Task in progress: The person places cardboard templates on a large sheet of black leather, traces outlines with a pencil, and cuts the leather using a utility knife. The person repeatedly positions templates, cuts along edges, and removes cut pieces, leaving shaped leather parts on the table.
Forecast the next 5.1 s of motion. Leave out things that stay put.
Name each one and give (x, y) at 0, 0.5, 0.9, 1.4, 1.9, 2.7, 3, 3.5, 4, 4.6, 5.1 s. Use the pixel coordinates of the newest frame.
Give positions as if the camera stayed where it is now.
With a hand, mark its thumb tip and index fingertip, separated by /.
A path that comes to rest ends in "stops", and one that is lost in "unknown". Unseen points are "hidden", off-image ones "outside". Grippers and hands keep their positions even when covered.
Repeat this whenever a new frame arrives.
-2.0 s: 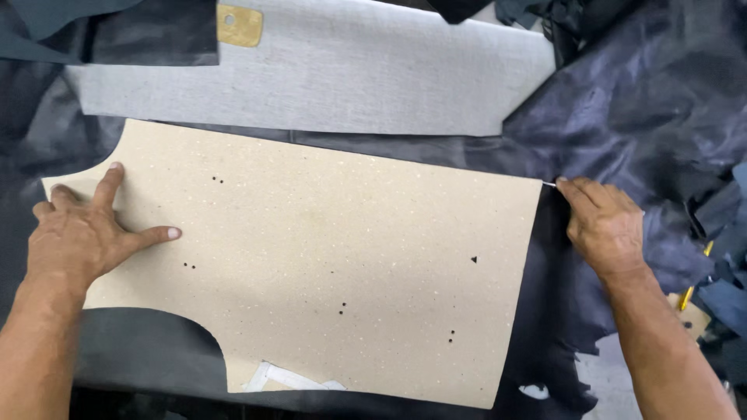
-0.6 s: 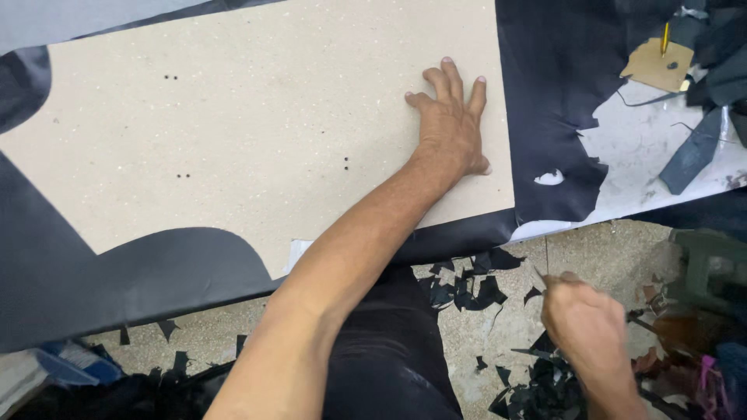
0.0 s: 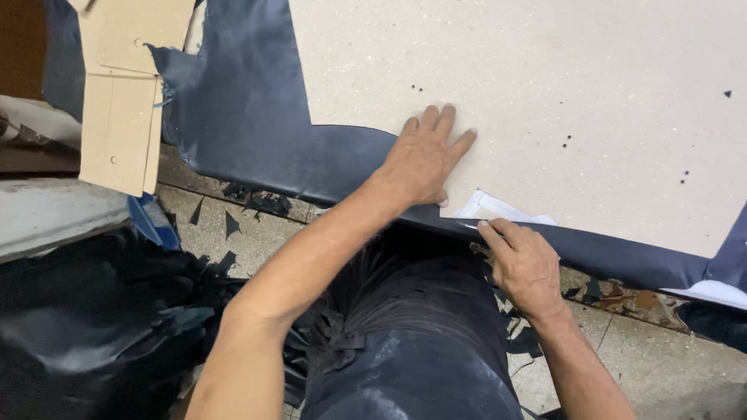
large beige cardboard template: (525, 93) (511, 98) (501, 93) (522, 99) (473, 83) (499, 85) (508, 84) (519, 95) (443, 89) (511, 91) (512, 88)
slim metal cutting knife: (476, 228) (454, 223) (703, 259) (627, 240) (273, 137) (376, 160) (403, 197) (456, 214) outside outside outside
yellow pencil: outside outside outside outside outside outside outside outside outside outside (724, 184)
left hand: (438, 204)/(470, 132) (430, 197)/(486, 122) (414, 207)/(461, 129) (430, 192)/(464, 128) (341, 80)/(354, 64) (347, 88)/(379, 50) (333, 89)/(377, 47) (341, 74)/(361, 52) (342, 107)/(307, 59) (527, 174)/(531, 127) (598, 221)/(626, 155)
right hand: (501, 249)/(484, 226) (471, 243)/(451, 217) (688, 274)/(653, 249) (613, 243)/(616, 231) (363, 146)/(349, 137) (457, 175)/(456, 166) (470, 231)/(473, 217) (490, 250)/(491, 231) outside outside (661, 183)/(669, 175)

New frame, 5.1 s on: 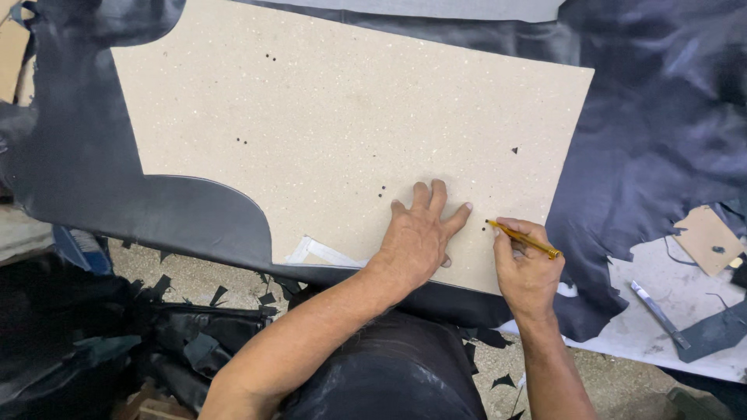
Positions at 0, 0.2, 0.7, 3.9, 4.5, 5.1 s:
large beige cardboard template: (356, 140) (355, 139) (357, 141) outside hidden hidden
yellow pencil: (524, 238) (521, 240) (524, 251) hidden (732, 255) (732, 255)
black leather panel with teal back: hidden hidden hidden hidden (319, 149) (356, 143)
left hand: (447, 265)/(467, 204) (450, 265)/(469, 204) (455, 267)/(473, 207) outside (209, 293)/(210, 278) (171, 135)/(141, 123)
right hand: (498, 231)/(505, 223) (498, 232)/(503, 223) (503, 246)/(510, 237) unknown

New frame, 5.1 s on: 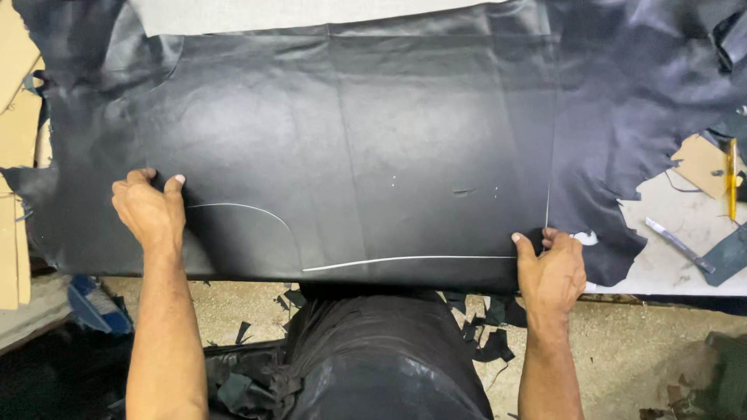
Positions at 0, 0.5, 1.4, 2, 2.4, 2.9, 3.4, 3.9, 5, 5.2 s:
black leather panel with teal back: (356, 152) (355, 145) (360, 159) (358, 154) (355, 151) (336, 173) (338, 178) stops
left hand: (179, 181)/(149, 175) (183, 182)/(154, 177) (176, 198)/(139, 196) (190, 164)/(164, 169) (159, 158)/(151, 155) (118, 134)/(94, 131) (220, 216)/(166, 201) (228, 215)/(182, 204) stops
right hand: (517, 239)/(547, 234) (532, 226)/(549, 225) (525, 241)/(557, 230) (551, 231)/(552, 232) (549, 232)/(551, 232) (486, 285)/(492, 291) (454, 291)/(447, 259) (430, 281)/(419, 245) (502, 230)/(519, 222) (510, 214)/(531, 205)

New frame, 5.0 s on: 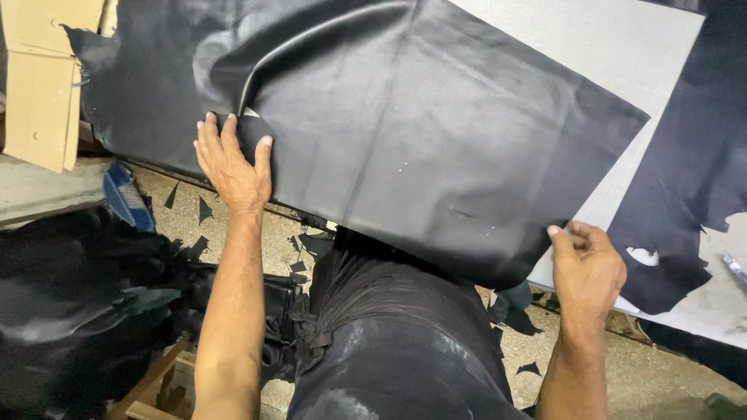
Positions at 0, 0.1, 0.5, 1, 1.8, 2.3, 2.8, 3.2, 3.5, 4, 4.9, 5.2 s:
black leather panel with teal back: (403, 128) (403, 127) (407, 122) (430, 122) (409, 79) (405, 75) (459, 37) stops
black leather panel with teal back: hidden hidden hidden outside outside outside outside (357, 137) (351, 166) (450, 175) (444, 143) (453, 141)
left hand: (270, 138)/(230, 116) (272, 139)/(231, 116) (264, 137)/(221, 109) (229, 119)/(220, 100) (235, 72)/(234, 56) outside outside (184, 154)/(185, 142) (214, 157)/(197, 127) (295, 150)/(283, 120) (253, 116)/(238, 92) (251, 113)/(232, 104)
right hand: (557, 231)/(577, 227) (571, 215)/(597, 212) (569, 198)/(586, 202) (574, 186)/(619, 179) (311, 87)/(330, 28) (310, 74)/(336, 18) (450, 98)/(454, 83) (471, 184)/(476, 175) (367, 162)/(386, 118) (504, 178)/(568, 132) (592, 165)/(651, 137) (613, 232)/(667, 223)

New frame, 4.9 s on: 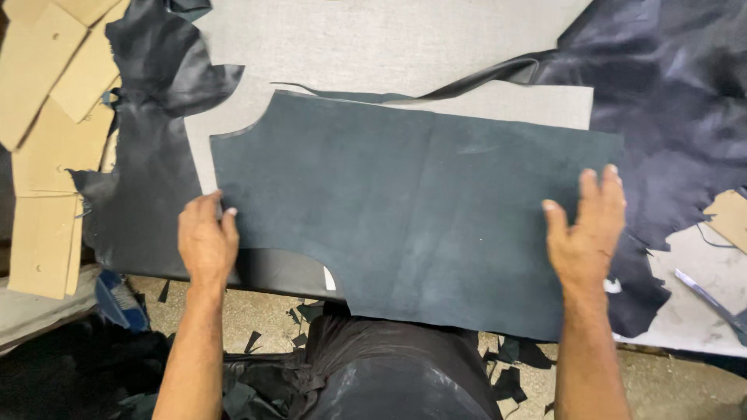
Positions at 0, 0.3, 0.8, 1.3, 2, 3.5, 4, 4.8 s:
black leather panel with teal back: (414, 210) (423, 206) (419, 235) (385, 235) (395, 222) (409, 231) (406, 240) (405, 235)
left hand: (239, 213)/(224, 195) (237, 210)/(219, 205) (267, 263)/(274, 260) (245, 181)/(228, 162) (404, 271)/(405, 230) (413, 252)/(412, 203) (406, 228)/(414, 198) (410, 238)/(409, 197)
right hand: (547, 209)/(588, 179) (584, 263)/(628, 247) (568, 362)/(563, 343) (575, 221)/(587, 206) (481, 267)/(506, 240) (509, 250)/(546, 231) stops

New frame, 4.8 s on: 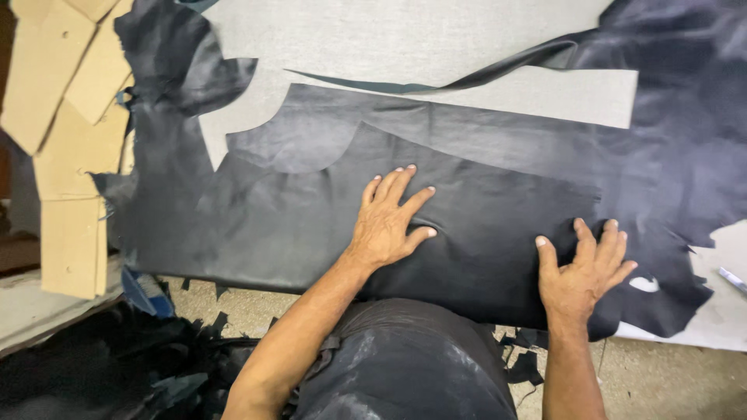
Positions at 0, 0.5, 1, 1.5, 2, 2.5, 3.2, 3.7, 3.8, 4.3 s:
black leather panel with teal back: (432, 126) (432, 126) (432, 126) (432, 126) (432, 126) (398, 153) (350, 191) (296, 176) (294, 177) outside
black leather panel with teal back: (426, 228) (433, 226) (418, 227) (399, 81) (424, 207) (456, 209) (258, 141) (291, 171) (291, 173) outside
left hand: (433, 233)/(431, 190) (432, 197)/(429, 163) (280, 196)/(275, 170) (163, 54)/(153, 43) (297, 246)/(296, 217) (283, 225)/(282, 198) (260, 232)/(262, 196) (263, 231)/(268, 210) (265, 234)/(267, 214) (257, 241)/(253, 219)
right hand: (540, 240)/(578, 222) (534, 237)/(588, 216) (582, 209)/(598, 189) outside (608, 299)/(611, 297) (620, 267)/(657, 265) (432, 201)/(474, 173) (333, 176)/(364, 152) (326, 168)/(360, 150) outside

